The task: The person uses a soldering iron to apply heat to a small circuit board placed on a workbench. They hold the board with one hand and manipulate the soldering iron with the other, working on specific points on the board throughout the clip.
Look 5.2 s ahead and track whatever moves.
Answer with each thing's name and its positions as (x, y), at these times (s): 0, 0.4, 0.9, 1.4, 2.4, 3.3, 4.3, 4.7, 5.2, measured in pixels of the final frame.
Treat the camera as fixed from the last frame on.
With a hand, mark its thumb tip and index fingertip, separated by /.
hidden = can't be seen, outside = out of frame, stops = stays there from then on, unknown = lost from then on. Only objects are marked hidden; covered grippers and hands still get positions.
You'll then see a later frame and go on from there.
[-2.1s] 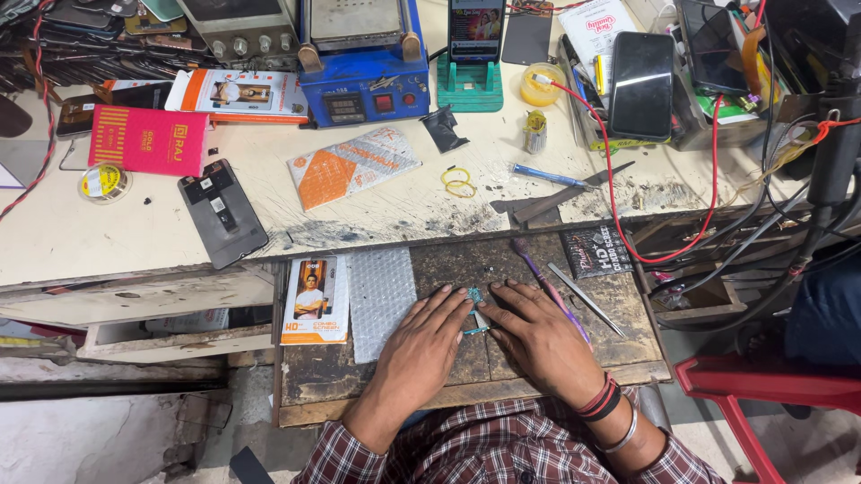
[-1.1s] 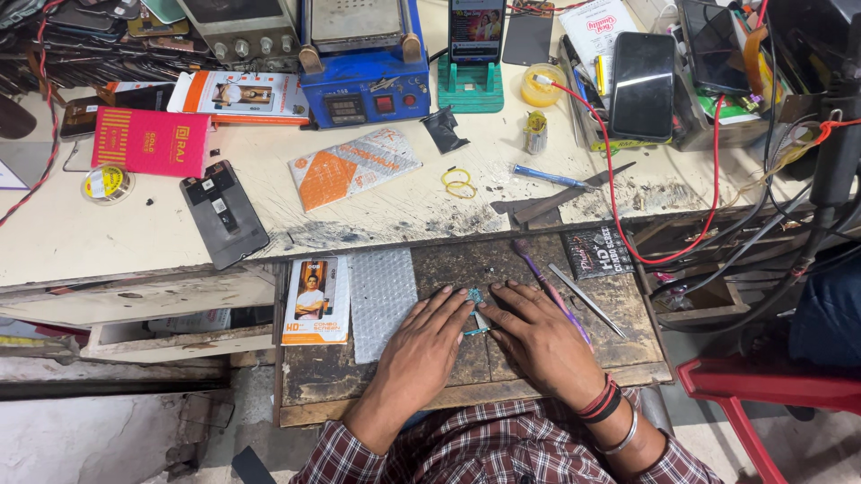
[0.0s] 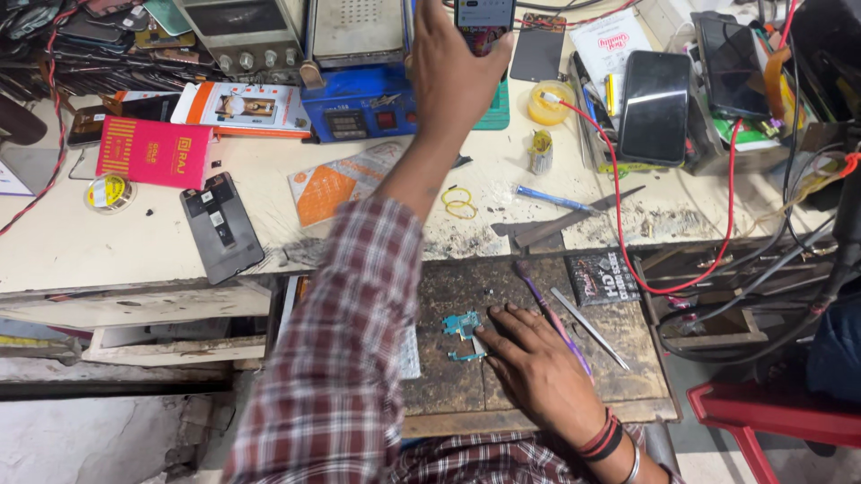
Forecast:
white and orange OUD screen protector pack: (292, 298) (292, 298) (292, 298) (292, 298) (292, 298) (292, 298) (313, 278) (342, 290) (351, 289)
bubble wrap sleeve: (410, 352) (410, 352) (410, 352) (410, 352) (410, 352) hidden (380, 286) (408, 287) (414, 290)
left hand: (512, 33)/outside (514, 36)/outside (510, 33)/outside (508, 28)/outside (510, 28)/outside (514, 34)/outside (400, 341)/(381, 286) (414, 356)/(400, 309) (414, 362)/(398, 320)
right hand: (494, 363)/(481, 330) (490, 355)/(481, 320) (493, 350)/(479, 314) (493, 344)/(480, 309) (497, 340)/(483, 306) (494, 338)/(480, 303) (487, 331)/(482, 303) stops

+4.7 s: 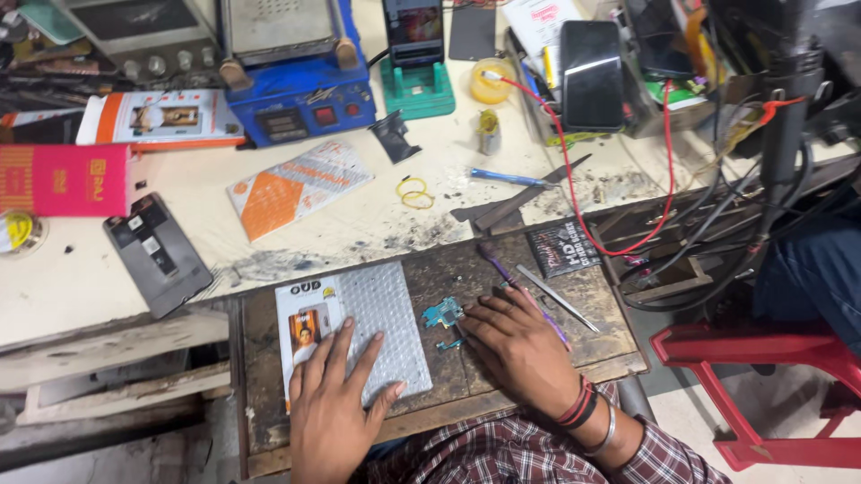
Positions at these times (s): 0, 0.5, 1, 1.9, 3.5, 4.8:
green-handled soldering iron: hidden hidden hidden hidden outside (611, 354)
bubble wrap sleeve: (385, 328) (384, 330) (363, 304) stops
left hand: (399, 385)/(377, 337) (399, 390)/(376, 347) (398, 387)/(384, 335) (450, 358)/(438, 300) (426, 352)/(423, 308) (447, 353)/(430, 297)
right hand: (473, 344)/(464, 320) (472, 347)/(463, 322) (465, 348)/(450, 308) (472, 347)/(469, 313) outside (615, 357)/(608, 342)

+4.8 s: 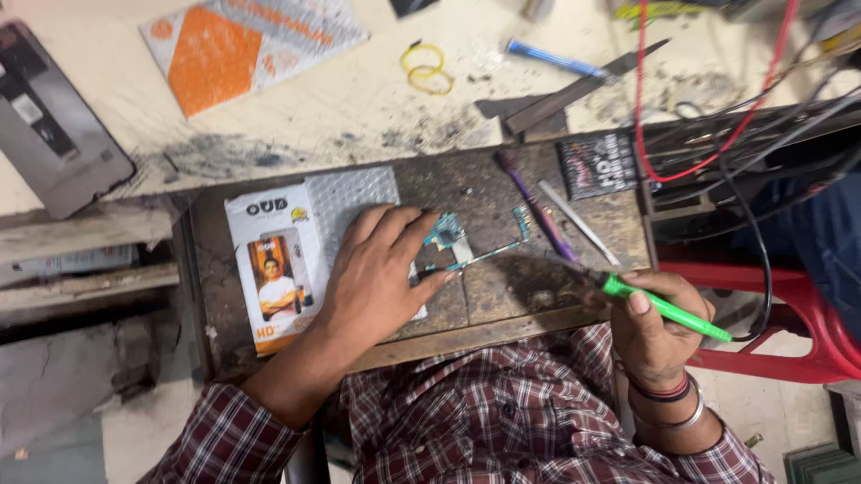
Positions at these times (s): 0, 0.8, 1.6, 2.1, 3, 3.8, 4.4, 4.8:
green-handled soldering iron: (632, 293) (540, 298) (527, 302) (524, 301) (519, 303) stops
right hand: (638, 298)/(631, 280) (528, 291)/(540, 285) (513, 294)/(525, 292) (511, 296)/(519, 291) (507, 302)/(514, 293) stops

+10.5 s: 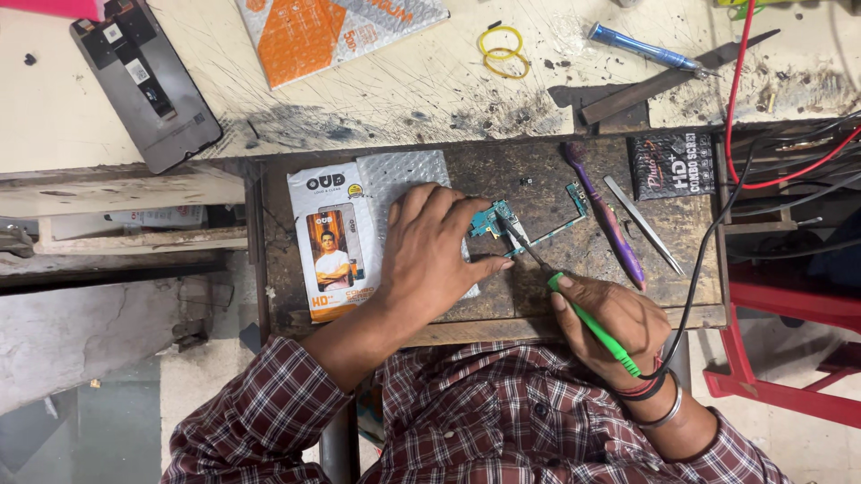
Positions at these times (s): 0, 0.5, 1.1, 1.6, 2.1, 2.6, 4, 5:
left hand: (503, 267)/(483, 202) (505, 270)/(474, 208) (500, 267)/(474, 205) (497, 274)/(463, 204) (495, 275)/(469, 215) stops
right hand: (557, 291)/(565, 282) (554, 292)/(563, 286) (556, 285)/(564, 278) (559, 283)/(565, 278) (572, 281)/(582, 279) stops

